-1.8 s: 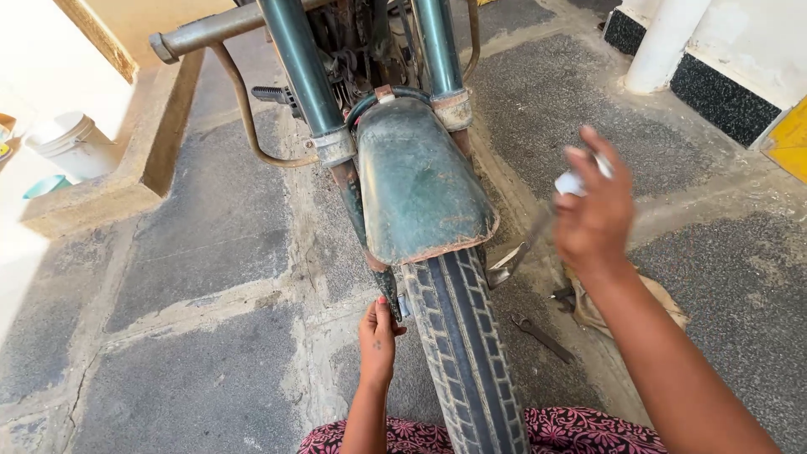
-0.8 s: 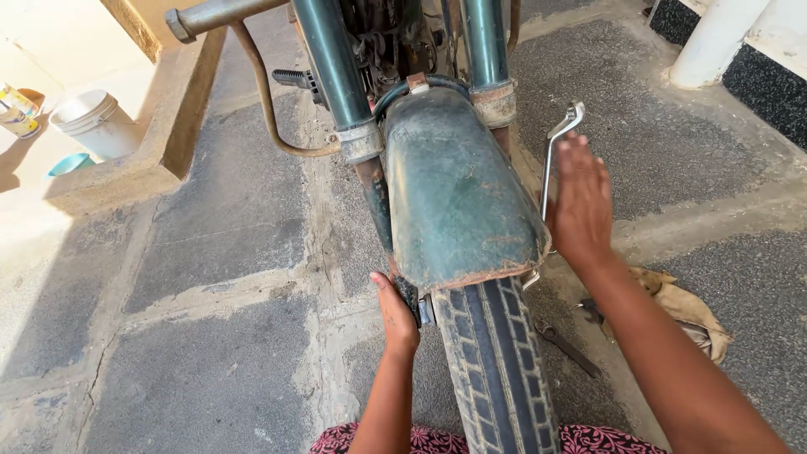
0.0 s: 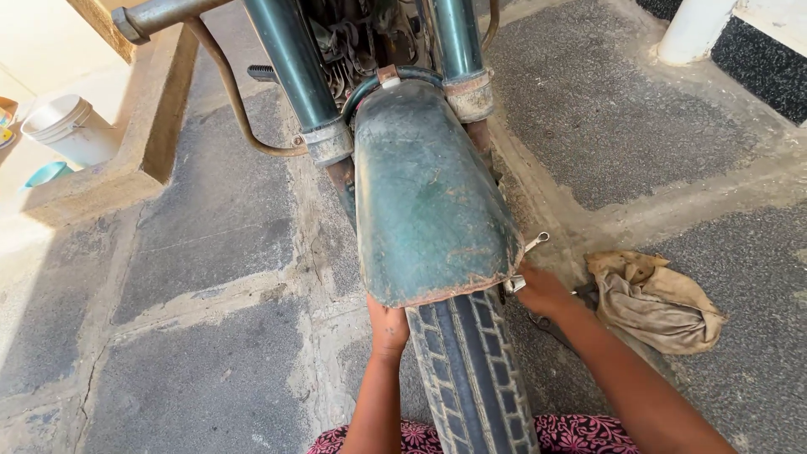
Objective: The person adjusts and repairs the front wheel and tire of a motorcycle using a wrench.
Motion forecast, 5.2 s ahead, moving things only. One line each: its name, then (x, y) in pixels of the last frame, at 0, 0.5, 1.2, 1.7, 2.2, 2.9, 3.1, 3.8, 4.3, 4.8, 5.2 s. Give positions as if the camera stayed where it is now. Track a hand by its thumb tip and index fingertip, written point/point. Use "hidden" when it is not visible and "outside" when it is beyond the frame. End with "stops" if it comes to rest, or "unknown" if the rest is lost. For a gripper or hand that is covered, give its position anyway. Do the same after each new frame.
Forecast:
long silver offset ring wrench: (517, 284) (543, 342) (598, 311) (510, 121) (526, 303) (537, 330) (546, 338) (544, 346) (554, 358) (551, 312) (503, 200)
left hand: (399, 285)/(395, 268) (383, 279)/(387, 295) (388, 313)/(392, 309) (391, 310)/(393, 308) (381, 307)/(388, 312) (379, 303)/(387, 317) (378, 302)/(386, 319) (373, 297)/(381, 319) (371, 298)/(375, 323) stops
right hand: (508, 291)/(510, 273) (573, 428)/(573, 413) (686, 296)/(678, 291) (501, 232)/(512, 170) (534, 327)/(536, 327) (558, 404)/(565, 375) (582, 404)/(599, 375) (561, 423)/(574, 382) (593, 429)/(589, 405) (624, 274)/(621, 277) (495, 177)/(489, 130)

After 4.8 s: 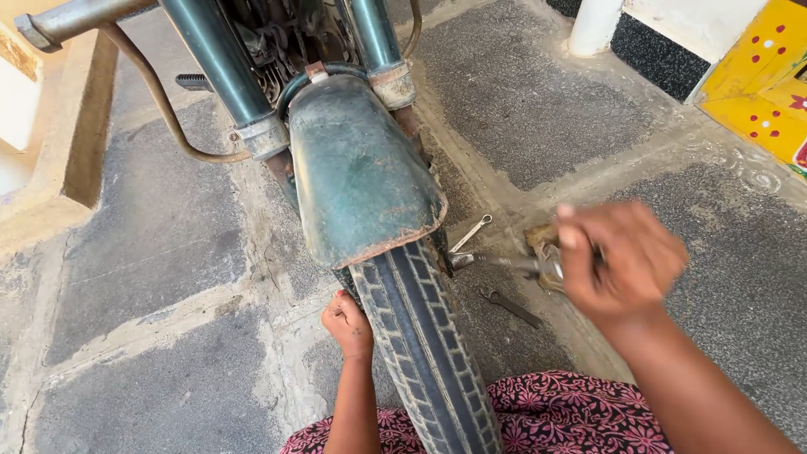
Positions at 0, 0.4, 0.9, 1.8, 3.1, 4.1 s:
long silver offset ring wrench: (511, 264) (459, 175) (465, 260) (494, 306) (497, 313) (517, 320)
motorcycle front wheel with black tire: (422, 347) (422, 347) (422, 347) (422, 347) (422, 347) (402, 363)
left hand: (340, 289)/(348, 315) (341, 288)/(348, 311) (342, 290)/(350, 314) (343, 287)/(349, 308) (339, 274)/(357, 285) (483, 436)/(386, 378)
right hand: (568, 215)/(566, 219) (450, 154)/(440, 109) (469, 244)/(468, 241) (496, 343)/(512, 334) (520, 371)/(528, 374) (537, 381)/(543, 348)

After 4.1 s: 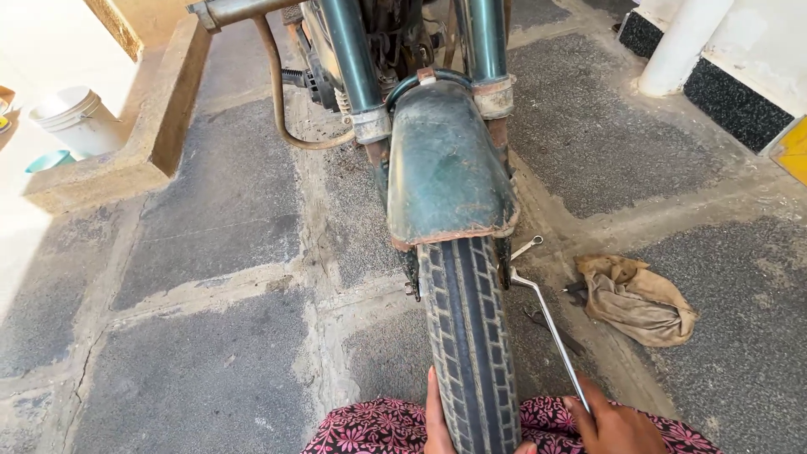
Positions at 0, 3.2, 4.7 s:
long silver offset ring wrench: (556, 338) (560, 226) (564, 228)
motorcycle front wheel with black tire: (469, 340) hidden (481, 321)
right hand: (572, 402)/(581, 370) (588, 124)/(598, 128) (612, 161)/(630, 193)

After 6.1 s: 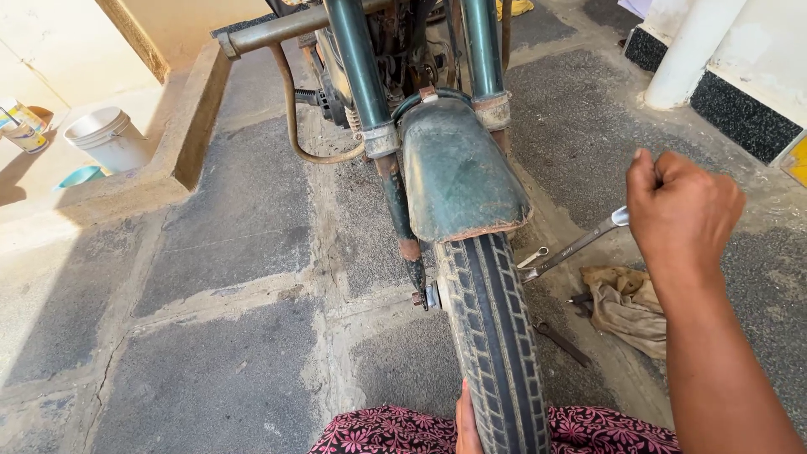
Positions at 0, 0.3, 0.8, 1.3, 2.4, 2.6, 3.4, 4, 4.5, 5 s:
long silver offset ring wrench: (579, 245) (577, 241) (577, 249) (645, 293) (572, 359) (563, 367) (532, 360) stops
motorcycle front wheel with black tire: (494, 338) (494, 340) (490, 340) (489, 345) (491, 340) (491, 340) (454, 340) (490, 350) (479, 348) (478, 351)
left hand: (489, 417)/(459, 384) (492, 420)/(459, 386) (488, 416)/(455, 384) (491, 430)/(451, 381) (406, 298)/(408, 308) (408, 300)/(406, 308) (382, 241)/(385, 226) (384, 319)/(374, 289) outside/(449, 371) (472, 399)/(445, 335)
right hand: (650, 166)/(655, 207) (649, 160)/(648, 202) (652, 171)/(653, 206) (718, 217)/(717, 245) (615, 320)/(607, 334) (589, 337)/(593, 347) (529, 441)/(539, 387) outside/(558, 389) outside/(540, 382) (481, 426)/(538, 338)

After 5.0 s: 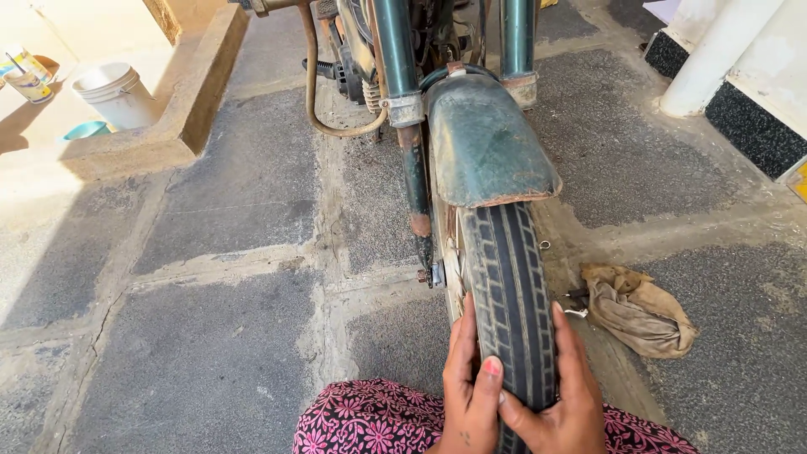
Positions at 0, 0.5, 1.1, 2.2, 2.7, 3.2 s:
left hand: (497, 358)/(470, 299) (468, 361)/(451, 304) (499, 416)/(471, 337) (500, 333)/(471, 280) (459, 385)/(437, 322) (496, 395)/(470, 321)
right hand: (501, 386)/(563, 308) (525, 420)/(586, 333) (527, 430)/(552, 372) (537, 359)/(559, 304) (558, 427)/(568, 357) unknown

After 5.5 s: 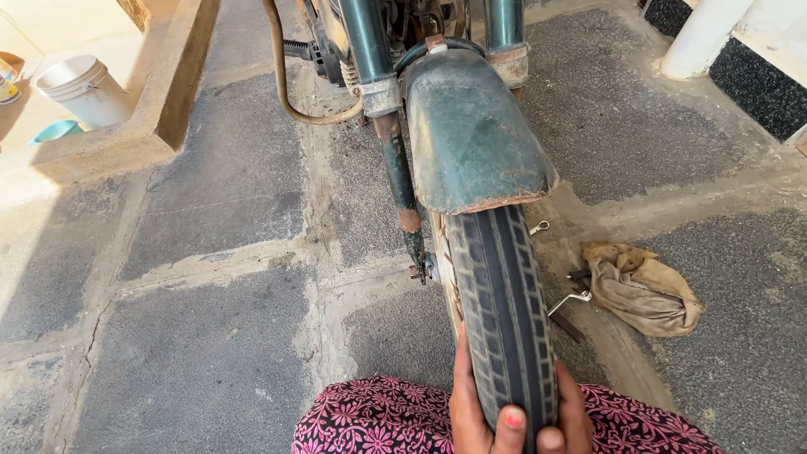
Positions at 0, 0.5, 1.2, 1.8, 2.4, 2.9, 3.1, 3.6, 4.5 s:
motorcycle front wheel with black tire: (498, 318) (502, 319) (505, 317) (509, 311) (525, 309) (509, 317) (501, 316) (493, 321) (479, 319)
left hand: (513, 411)/(465, 327) (514, 382)/(466, 308) (520, 384)/(469, 308) (531, 384)/(473, 310) (571, 384)/(489, 312) (535, 396)/(470, 314) (519, 395)/(461, 318) (511, 400)/(461, 319) (487, 396)/(452, 325)

